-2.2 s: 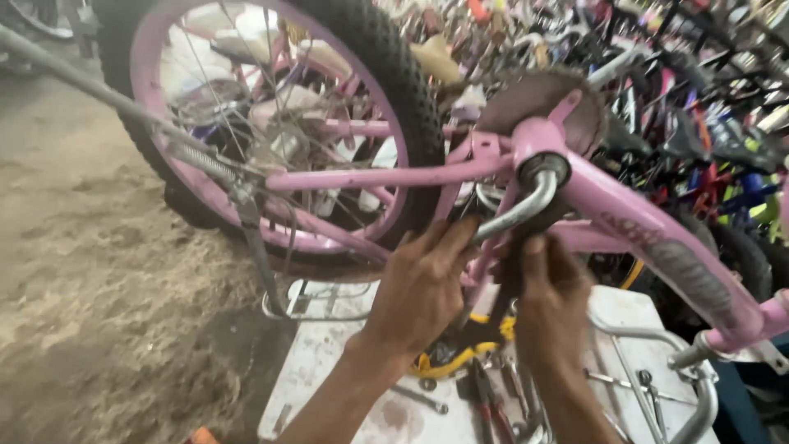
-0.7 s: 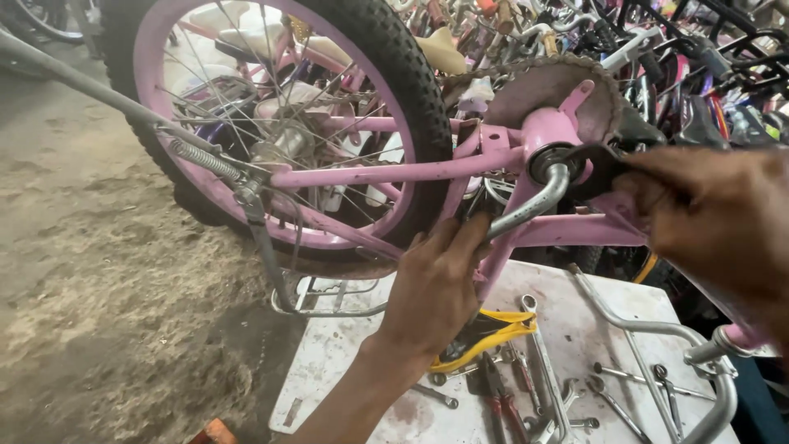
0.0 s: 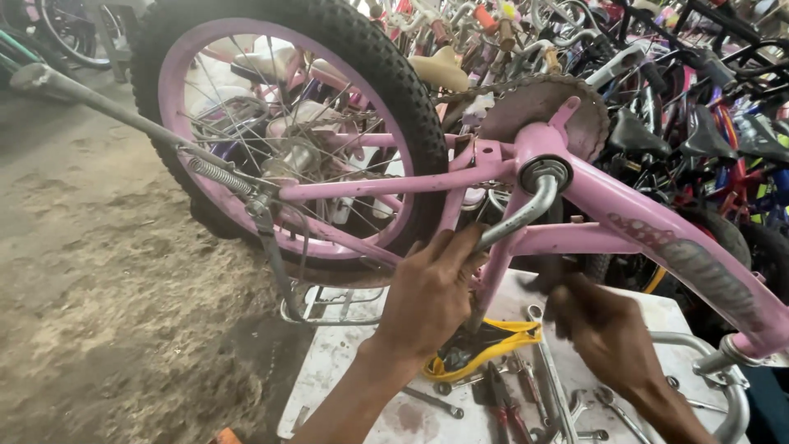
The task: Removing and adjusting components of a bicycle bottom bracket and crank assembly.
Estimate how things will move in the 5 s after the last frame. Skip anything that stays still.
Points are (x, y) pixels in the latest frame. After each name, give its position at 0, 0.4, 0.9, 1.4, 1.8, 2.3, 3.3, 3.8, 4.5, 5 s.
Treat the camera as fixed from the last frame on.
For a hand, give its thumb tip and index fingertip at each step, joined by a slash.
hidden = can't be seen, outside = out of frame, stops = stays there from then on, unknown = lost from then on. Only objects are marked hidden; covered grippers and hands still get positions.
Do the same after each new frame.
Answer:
large flat black wrench: (561, 290) (523, 399) (580, 395) stops
steel crank lock nut: (545, 175) (545, 175) (563, 168) (565, 165) (567, 162) (549, 160) (543, 163) (552, 160) stops
left hand: (480, 257)/(480, 231) (588, 195)/(548, 166) (607, 175)/(570, 159) (574, 170)/(584, 159) (611, 184)/(597, 159) (598, 162)/(550, 169) (609, 157)/(560, 187) (591, 173)/(561, 164) (599, 163)/(548, 192) (591, 174)/(555, 202)
right hand: (554, 299)/(545, 302) (520, 387)/(517, 385) (678, 165)/(675, 161) (668, 162)/(653, 180) (669, 160)/(655, 183) (670, 162)/(656, 186) (669, 162)/(654, 188) (669, 165)/(653, 187) (673, 163)/(661, 187) (668, 166)/(659, 191)

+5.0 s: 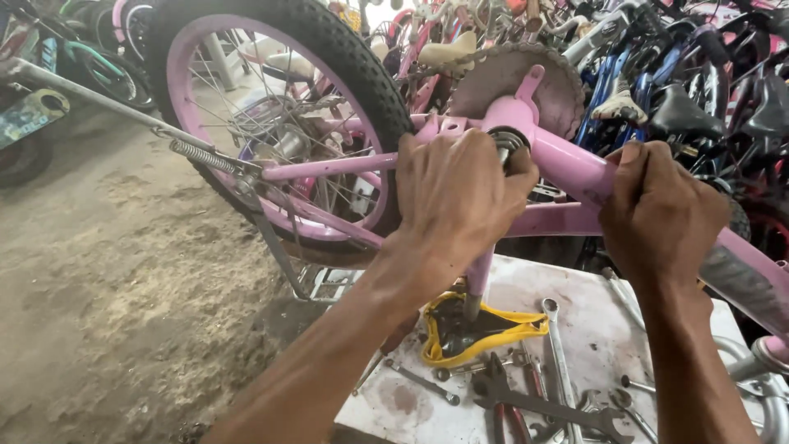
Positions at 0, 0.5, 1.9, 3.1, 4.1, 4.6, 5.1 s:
steel crank lock nut: (507, 148) hidden (495, 142) (495, 140) (518, 130) stops
left hand: (522, 154)/(492, 187) (480, 163)/(462, 181) (511, 139)/(496, 185) (509, 143)/(498, 173) unknown
right hand: (631, 142)/(628, 172) (622, 138)/(618, 171) (620, 138)/(616, 171) (616, 135)/(616, 171) unknown

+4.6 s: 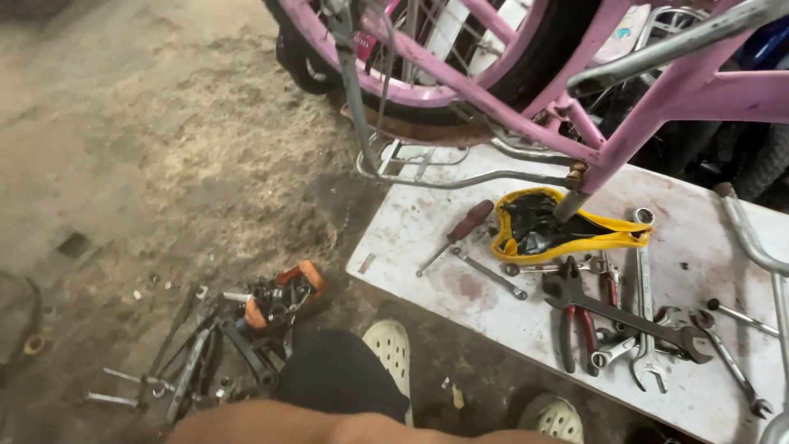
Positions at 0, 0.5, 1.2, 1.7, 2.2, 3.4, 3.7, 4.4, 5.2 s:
large flat black wrench: (626, 318) (626, 318) (746, 250) outside outside outside outside outside (691, 86)

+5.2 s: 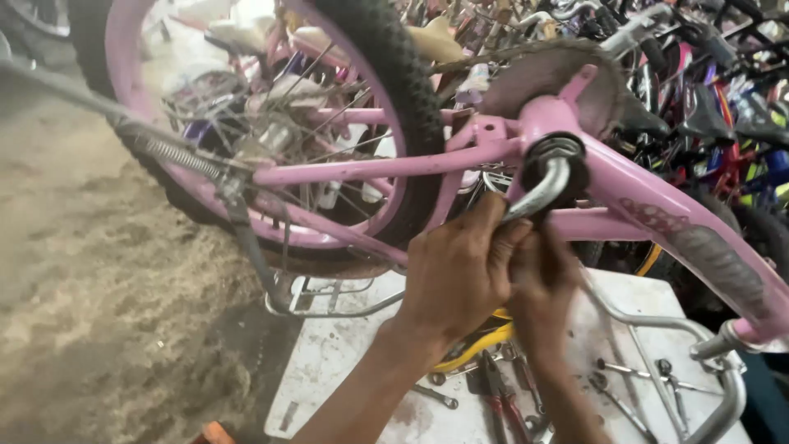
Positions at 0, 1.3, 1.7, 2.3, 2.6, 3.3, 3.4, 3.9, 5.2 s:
large flat black wrench: (542, 234) (635, 194) (514, 214) (653, 158) (610, 218) (638, 192) (643, 174) (532, 234) (563, 407)
steel crank lock nut: (556, 157) (554, 154) (558, 154) (560, 153) (558, 155) (560, 156) (563, 155) (560, 154) (620, 152)
left hand: (525, 223)/(502, 226) (526, 214)/(499, 226) (526, 219)/(500, 226) (526, 221)/(502, 226) (526, 216)/(503, 226) (531, 221)/(507, 227) (532, 220)/(509, 227) (531, 223)/(507, 227) (565, 214)/(546, 210)
right hand: (531, 235)/(517, 234) (726, 175)/(719, 153) (499, 237)/(469, 238) (671, 165)/(654, 145) (606, 221)/(605, 220) (656, 193)/(656, 170) (656, 168)/(651, 152) (499, 243)/(484, 247) (672, 197)/(708, 183)

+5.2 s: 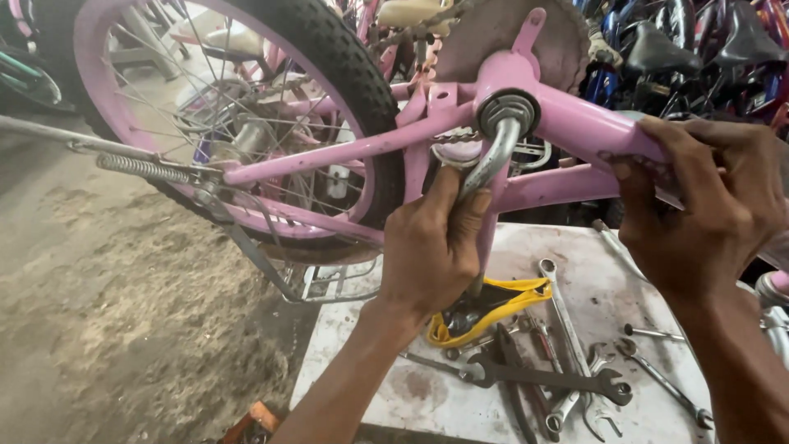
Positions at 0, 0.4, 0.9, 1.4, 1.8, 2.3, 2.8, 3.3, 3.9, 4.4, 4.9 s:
steel crank lock nut: (508, 117) (508, 117) (512, 127) (514, 126) (518, 137) (518, 136) (506, 138) (522, 134) (525, 140) (524, 140) (486, 199)
left hand: (481, 194)/(467, 192) (546, 150)/(483, 139) (519, 143)/(481, 130) (530, 139)/(491, 121) (497, 171)/(521, 115) (511, 145)/(519, 141) (502, 168)/(546, 117) (518, 158)/(536, 145) (530, 158)/(537, 116) (550, 154)/(519, 113) (476, 220)/(463, 192)
right hand: (624, 159)/(654, 139) (634, 159)/(652, 143) (640, 166)/(655, 153) (645, 182)/(656, 153) (635, 169)/(653, 150) stops

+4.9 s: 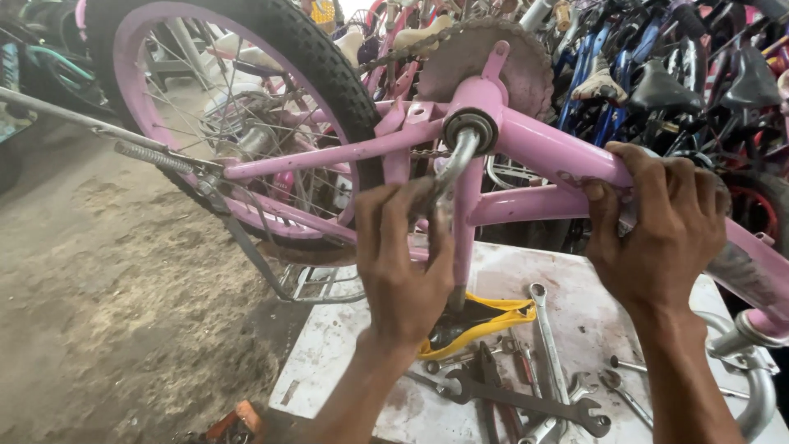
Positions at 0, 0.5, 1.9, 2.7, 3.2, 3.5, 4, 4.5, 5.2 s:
steel crank lock nut: (441, 191) (385, 240) (382, 383) (382, 383) (382, 383) (382, 383) hidden hidden hidden
thin metal crank washer: (470, 132) (470, 132) (465, 134) (465, 136) (468, 139) (445, 174) (386, 232) (377, 317) hidden
left hand: (440, 214)/(426, 186) (397, 244)/(385, 215) (470, 153)/(454, 124) (467, 158)/(450, 119) (464, 160)/(458, 124) (458, 178)/(440, 151) (402, 241)/(376, 221) (383, 317)/(371, 311) (379, 330)/(374, 317)
right hand: (599, 188)/(619, 165) (607, 203)/(619, 171) (593, 191)/(613, 169) (588, 187)/(608, 161) (588, 188)/(608, 163) (593, 190)/(611, 167) (596, 200)/(608, 177) (607, 203)/(604, 179) (613, 203)/(612, 175)

